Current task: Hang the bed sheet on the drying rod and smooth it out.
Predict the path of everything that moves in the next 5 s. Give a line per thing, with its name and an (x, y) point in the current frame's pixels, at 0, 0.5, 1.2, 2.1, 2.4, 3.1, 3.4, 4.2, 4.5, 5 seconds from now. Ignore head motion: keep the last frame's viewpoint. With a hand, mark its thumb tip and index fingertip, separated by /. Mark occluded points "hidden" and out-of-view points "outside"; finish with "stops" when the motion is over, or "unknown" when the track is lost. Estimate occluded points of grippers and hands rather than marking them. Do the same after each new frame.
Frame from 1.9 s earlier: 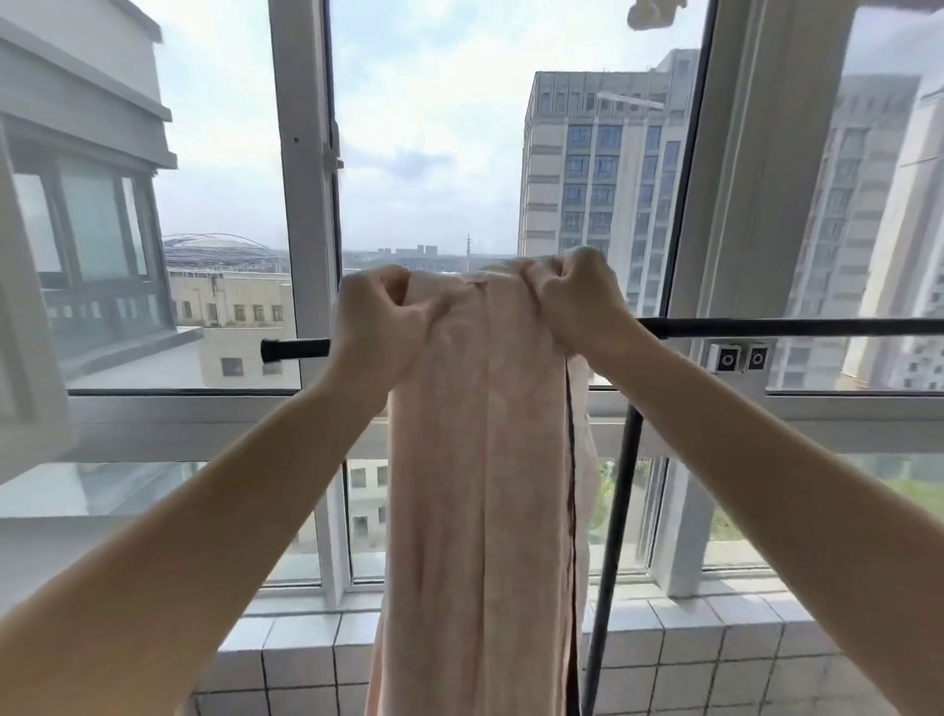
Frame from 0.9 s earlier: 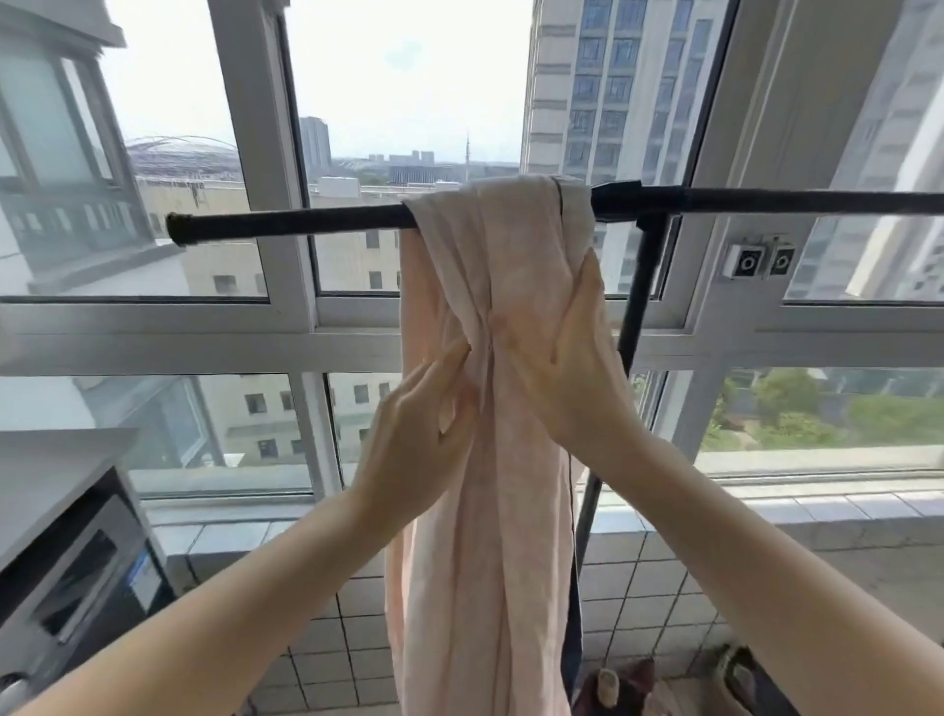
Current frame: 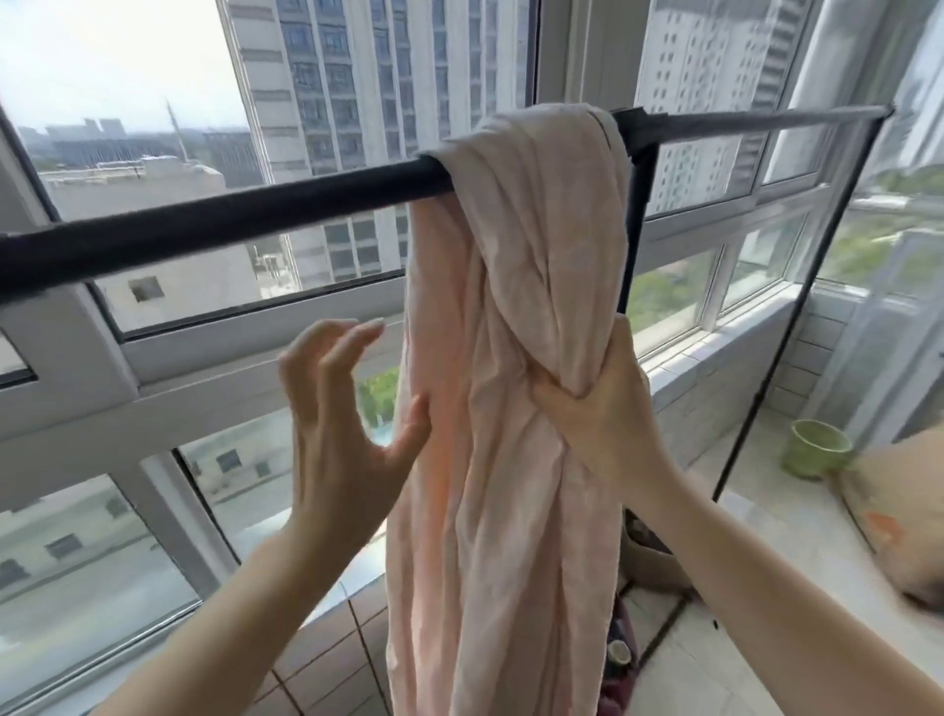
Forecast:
pink patterned bed sheet: (509, 428) (504, 478) (545, 498) (485, 541) (461, 537) (464, 527) (471, 517) (497, 479) (472, 495) (377, 479)
left hand: (430, 390)/(380, 326) (457, 437)/(453, 477) (509, 418)/(482, 351) (485, 461)/(445, 373) (412, 462)/(374, 402) (433, 516)/(408, 472) (429, 532)/(417, 485) (471, 480)/(446, 412) (443, 424)/(435, 382) (344, 221)/(348, 241)
right hand: (523, 372)/(573, 333) (490, 400)/(593, 314) (621, 437)/(596, 353) (532, 481)/(547, 409) (542, 502)/(517, 415) (488, 488)/(582, 417) (524, 520)/(559, 444) (534, 478)/(565, 408) (494, 454)/(572, 378) (397, 220)/(429, 205)

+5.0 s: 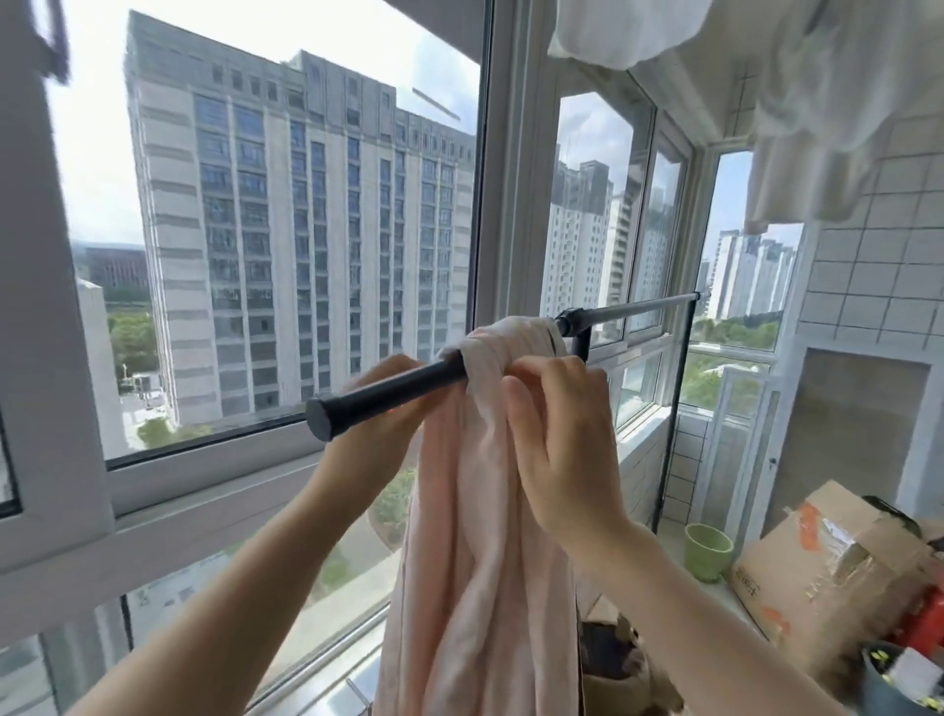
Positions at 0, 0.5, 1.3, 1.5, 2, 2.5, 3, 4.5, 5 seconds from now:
pink patterned bed sheet: (479, 546) (488, 518) (482, 536) (483, 550) (442, 608) (443, 639) (476, 701) (424, 612) (442, 610)
left hand: (452, 377)/(440, 386) (467, 332)/(472, 331) (448, 322)/(444, 323) (424, 309)/(422, 298) (336, 414)/(321, 389) (341, 424)/(349, 404) (402, 552)/(387, 540) (257, 659)/(218, 676) outside
right hand: (510, 382)/(508, 370) (524, 322)/(523, 352) (461, 341)/(500, 351) (465, 322)/(481, 317) (431, 433)/(424, 441) (420, 442)/(379, 389) (409, 545)/(441, 475) (518, 697)/(509, 694) outside/(456, 632)

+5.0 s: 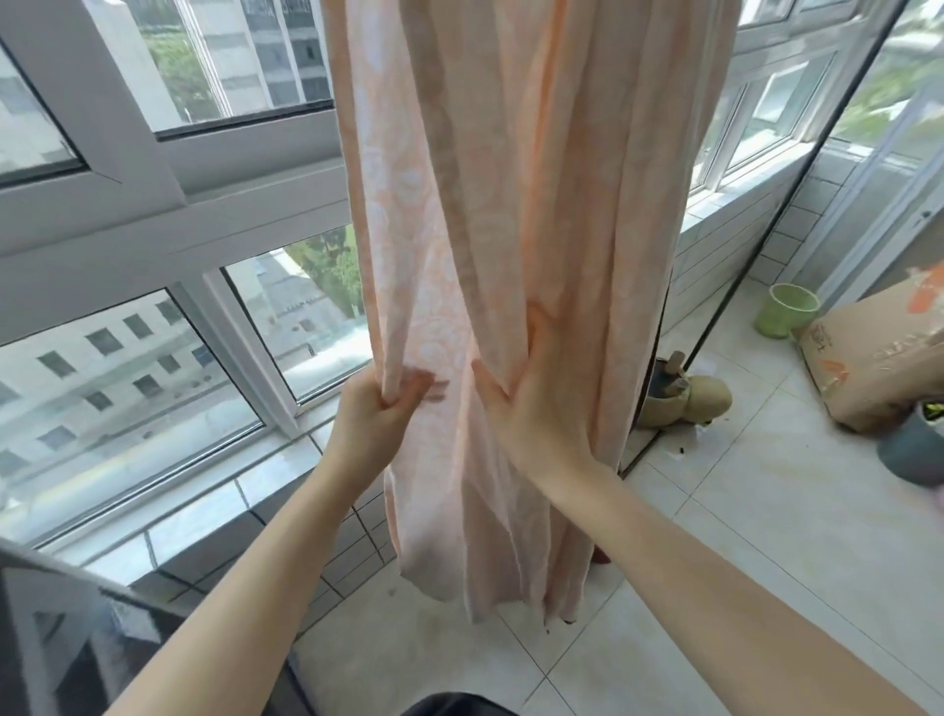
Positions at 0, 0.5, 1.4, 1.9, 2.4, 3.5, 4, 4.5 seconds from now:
pink patterned bed sheet: (509, 281) (515, 290) (501, 253) (541, 243) (599, 213) (662, 168) (638, 155) (640, 117)
left hand: (426, 374)/(433, 381) (427, 357)/(425, 398) (416, 299)/(412, 307) outside outside outside outside outside
right hand: (480, 358)/(522, 297) (476, 430)/(480, 417) (471, 333)/(517, 267) (481, 130)/outside outside outside outside outside

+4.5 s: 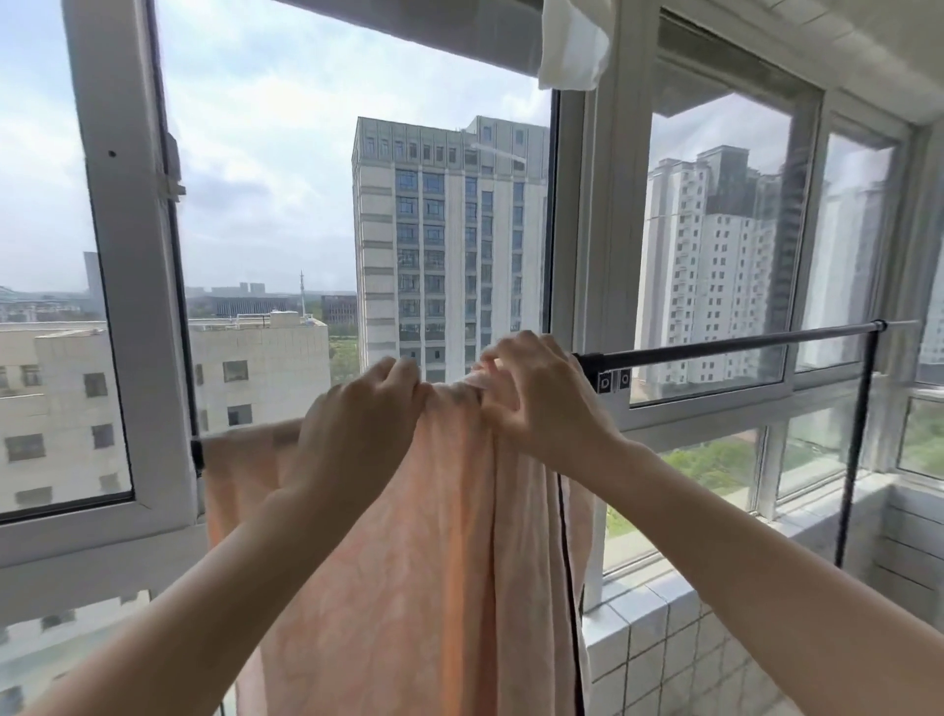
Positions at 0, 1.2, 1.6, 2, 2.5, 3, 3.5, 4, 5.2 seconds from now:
pink patterned bed sheet: (428, 561) (480, 538) (478, 542) (474, 548) (483, 555) (487, 542) (488, 522) (519, 530) (546, 533)
left hand: (423, 382)/(404, 394) (386, 373)/(373, 410) (385, 374)/(369, 410) (378, 377)/(369, 419) (407, 380)/(389, 398) (313, 378)/(322, 384) (478, 376)/(475, 373) (464, 381)/(465, 394) (425, 371)/(438, 378)
right hand: (479, 388)/(483, 361) (623, 338)/(615, 328) (498, 371)/(486, 368) (539, 333)/(532, 341) (467, 391)/(464, 387) (506, 342)/(506, 354) (541, 363)/(530, 366) (600, 325)/(594, 331) (584, 334)/(580, 334)

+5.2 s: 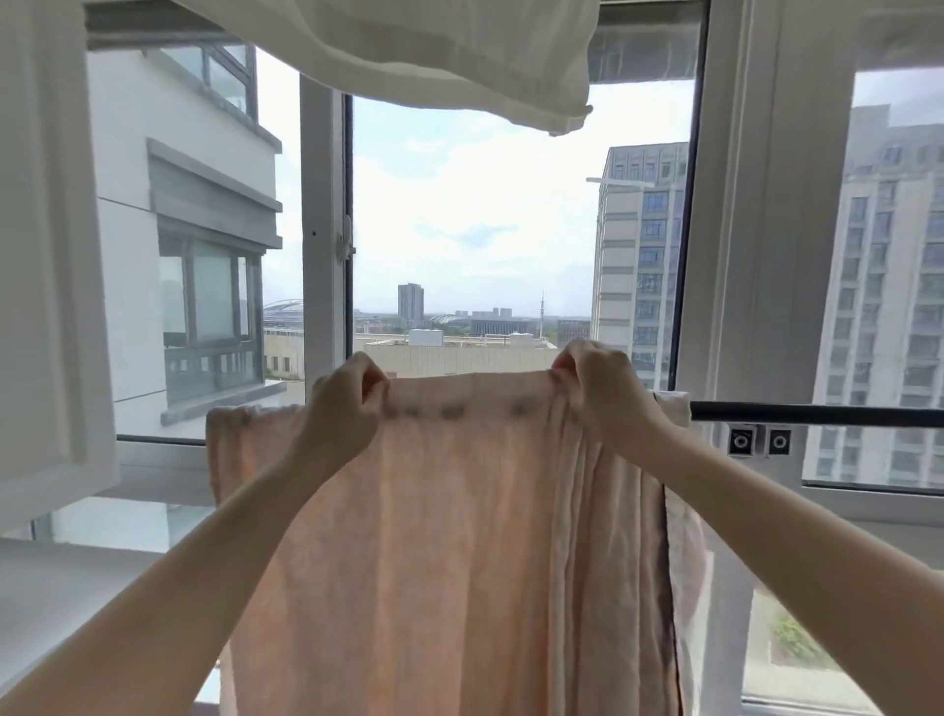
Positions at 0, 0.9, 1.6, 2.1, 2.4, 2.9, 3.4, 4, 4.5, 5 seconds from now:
pink patterned bed sheet: (454, 546) (468, 556) (493, 557) (508, 563) (500, 558) (503, 562) (506, 568) (591, 571) (615, 586) (616, 577)
left hand: (382, 385)/(385, 391) (524, 396)/(521, 386) (514, 399)/(508, 384) (554, 395)/(549, 390) (539, 386)/(543, 386) (511, 402)/(508, 392) (484, 387)/(487, 389) (607, 386)/(608, 389) (673, 407)/(649, 393) (699, 405)/(679, 392)
right hand: (558, 370)/(555, 370) (610, 417)/(666, 388) (714, 367)/(728, 353) (636, 403)/(637, 392) (636, 388)/(624, 395) (734, 381)/(716, 382) (714, 384)/(710, 390) (734, 442)/(710, 400) (765, 444)/(751, 407) (754, 415)/(814, 374)

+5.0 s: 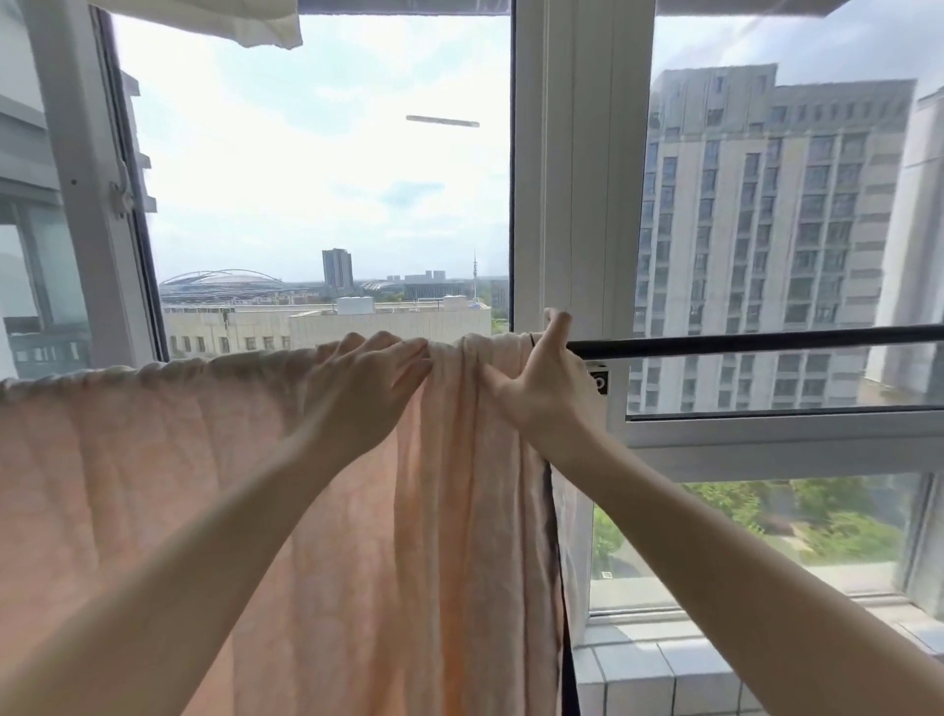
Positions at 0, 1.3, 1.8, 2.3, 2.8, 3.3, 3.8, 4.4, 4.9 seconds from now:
pink patterned bed sheet: (325, 546) (394, 524) (403, 521) (449, 513) (526, 503) (561, 514) (585, 521) (596, 518) (611, 506)
left hand: (426, 354)/(426, 343) (411, 339)/(414, 345) (419, 337)/(402, 354) (569, 336)/(559, 339) (652, 335)/(623, 333) (663, 338)/(623, 340) (670, 342)/(636, 343) (665, 344)/(630, 341) (650, 342)/(630, 340)
right hand: (484, 360)/(545, 314) (595, 334)/(586, 338) (664, 331)/(648, 334) (652, 356)/(635, 333) (683, 356)/(725, 327) (689, 330)/(695, 334) (706, 331)/(736, 326) (778, 316)/(774, 320) (789, 321)/(800, 296)

